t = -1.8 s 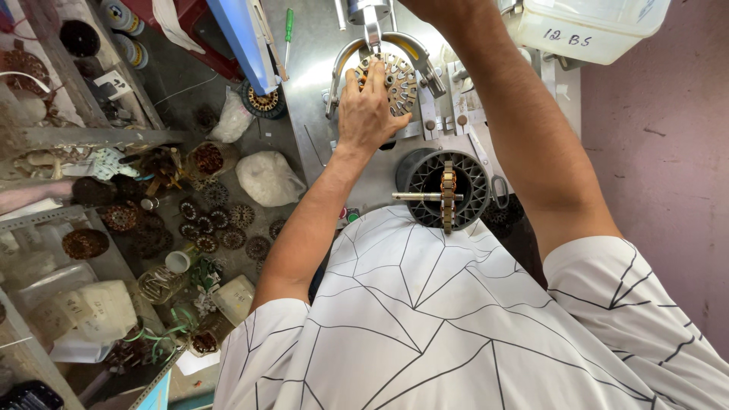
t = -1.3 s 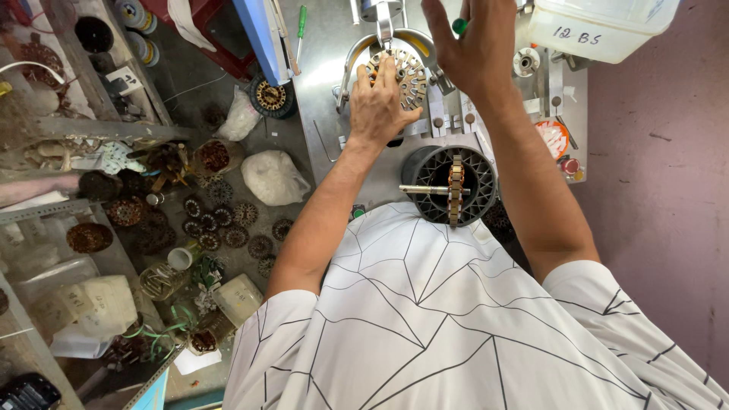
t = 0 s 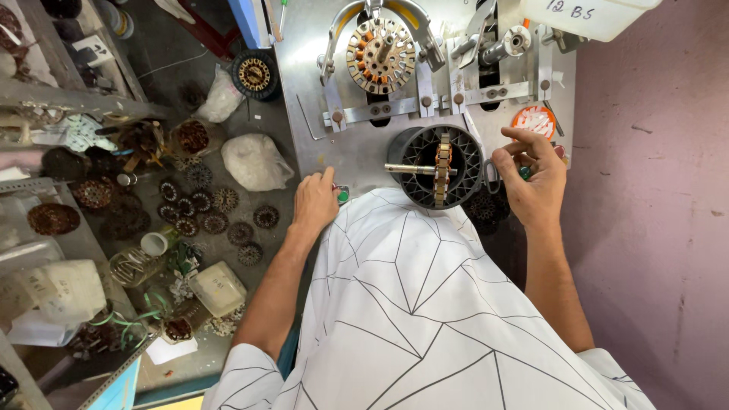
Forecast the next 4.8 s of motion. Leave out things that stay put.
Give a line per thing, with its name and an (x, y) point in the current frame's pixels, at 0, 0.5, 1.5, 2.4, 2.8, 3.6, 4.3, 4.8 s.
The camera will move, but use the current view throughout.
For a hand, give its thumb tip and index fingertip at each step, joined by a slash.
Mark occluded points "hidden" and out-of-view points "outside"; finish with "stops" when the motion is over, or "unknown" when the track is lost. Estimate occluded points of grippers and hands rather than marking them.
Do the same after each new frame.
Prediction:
green-handled screwdriver: (524, 172) (527, 160) (522, 165) (523, 160) (518, 164) (506, 171) (502, 189) (482, 185)
left hand: (342, 190)/(331, 176) (344, 195)/(325, 178) (329, 189)/(323, 183) (426, 179)/(439, 143) (425, 183)/(433, 149) (424, 175)/(439, 144) (439, 173)/(462, 144) (440, 172)/(455, 149)
right hand: (497, 152)/(507, 132) (500, 142)/(511, 122) (527, 155)/(538, 134) (509, 162)/(555, 135) (507, 166)/(550, 138) (494, 173)/(541, 146) (479, 184)/(542, 178) (464, 177)/(491, 187)

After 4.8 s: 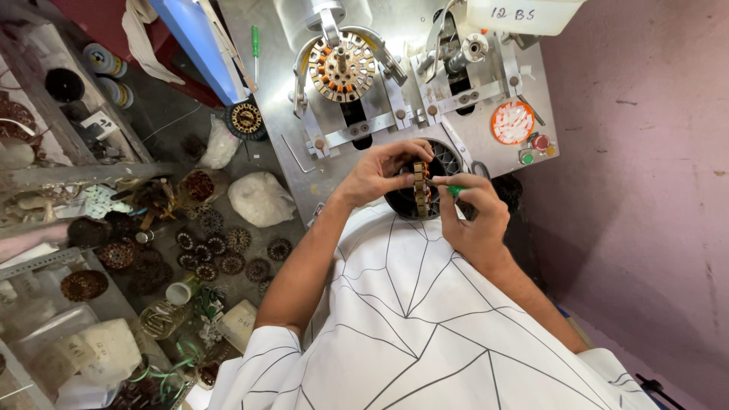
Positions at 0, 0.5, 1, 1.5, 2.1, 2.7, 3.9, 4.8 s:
green-handled screwdriver: (453, 190) (474, 166) (470, 176) (477, 161) (498, 161) (521, 126) hidden (461, 194)
left hand: (417, 184)/(426, 160) (433, 222)/(438, 139) (436, 211)/(435, 142) (423, 186)/(433, 168) (421, 184)/(433, 166) (416, 183)/(431, 162) (440, 180)/(439, 169) (406, 181)/(415, 151)
right hand: (437, 186)/(460, 191) (454, 168)/(488, 145) (450, 178)/(495, 152) (457, 169)/(487, 134) (480, 158)/(500, 143) (509, 128)/(519, 121) (447, 176)/(451, 171) (439, 186)/(442, 177)

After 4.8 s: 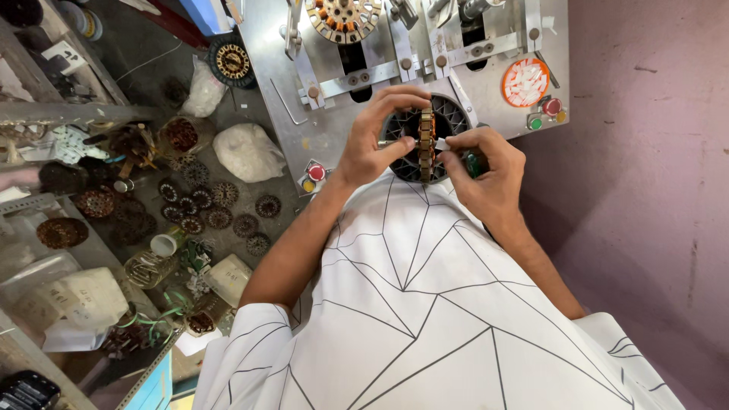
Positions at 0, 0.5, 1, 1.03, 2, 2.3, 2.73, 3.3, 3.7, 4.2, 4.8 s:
green-handled screwdriver: (470, 161) (464, 170) (455, 169) (455, 169) (471, 133) (470, 137) (494, 136) (493, 159) (462, 182) (461, 181) (488, 136)
left hand: (411, 142)/(425, 109) (420, 158)/(434, 133) (422, 157)/(434, 135) (423, 155)/(434, 135) (420, 161)/(434, 132) (418, 157)/(430, 131) (430, 192)/(435, 108) (429, 175)/(442, 111) (424, 156)/(433, 134) (424, 159)/(432, 137) (417, 153)/(430, 135)
right hand: (447, 150)/(452, 140) (444, 156)/(448, 149) (440, 155)/(443, 150) (440, 155)/(442, 149) (439, 152)/(443, 138) (440, 153)/(446, 140) (494, 125)/(516, 95) (466, 154)/(529, 144) (448, 175)/(480, 186) (445, 170)/(472, 186) (464, 137)/(512, 130)

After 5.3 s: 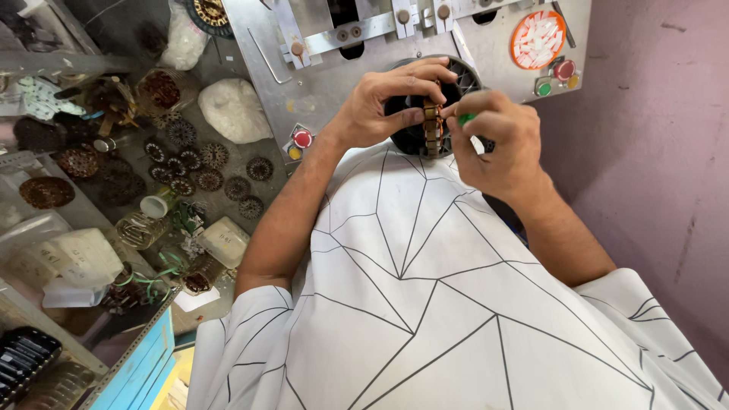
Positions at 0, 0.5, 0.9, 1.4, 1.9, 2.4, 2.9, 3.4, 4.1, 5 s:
green-handled screwdriver: (465, 118) (571, 51) (556, 74) (530, 115) (471, 157) (475, 120) (452, 114) (437, 108) (459, 93) outside
copper-wound stator with steel shaft: (433, 121) (428, 109) (428, 98) (428, 98) (428, 98) (416, 88) (410, 90) (403, 94) (406, 114) (409, 106)
small white insulation strip: hidden hidden (532, 33) (484, 118) (432, 148) (442, 98) (421, 90) (415, 88) hidden hidden
left hand: (430, 122)/(440, 101) (413, 105)/(420, 60) (411, 122)/(397, 96) (472, 137)/(464, 117) (423, 149)/(427, 141) (399, 93)/(406, 65) (404, 100)/(420, 69) (401, 93)/(412, 74) (407, 119)/(419, 87) (304, 80)/(270, 55)
right hand: (452, 113)/(484, 112) (558, 41)/(559, 29) (528, 41)/(537, 27) (494, 114)/(508, 100) (441, 152)/(444, 145) (444, 102)/(451, 98) (426, 96)/(431, 87) (419, 98)/(419, 89) (428, 114)/(428, 99) (421, 2)/outside

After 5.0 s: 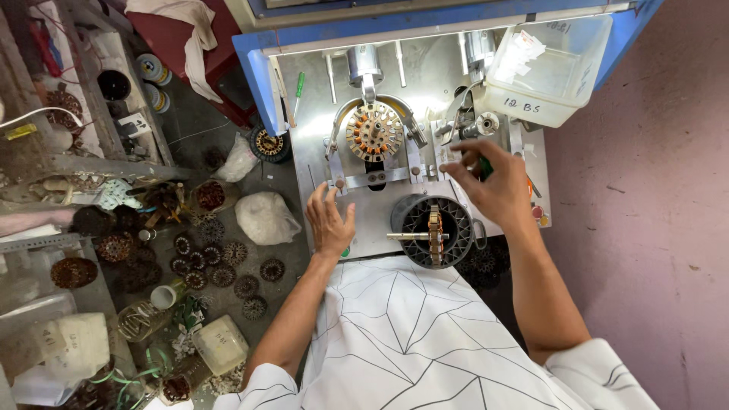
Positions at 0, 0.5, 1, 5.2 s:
left hand: (354, 207)/(334, 187) (388, 163)/(365, 117) (390, 161)/(376, 113) (384, 155)/(374, 116)
right hand: (450, 170)/(456, 152) (375, 11)/outside outside unknown

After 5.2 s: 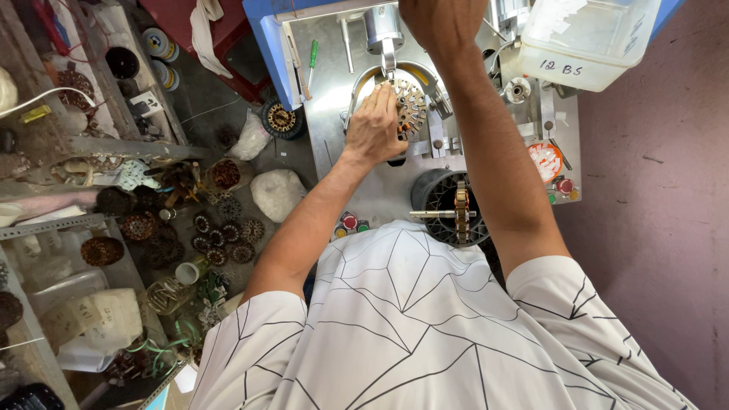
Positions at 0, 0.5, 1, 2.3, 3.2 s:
green-handled screwdriver: hidden hidden hidden (515, 200) (519, 217)
copper-wound stator with steel shaft: (461, 214) (461, 214) (461, 214) (461, 214) (449, 200)
left hand: (399, 131)/(388, 89) (399, 129)/(388, 91) (399, 169)/(382, 129) (369, 203)/(359, 197) (434, 208)/(452, 178)

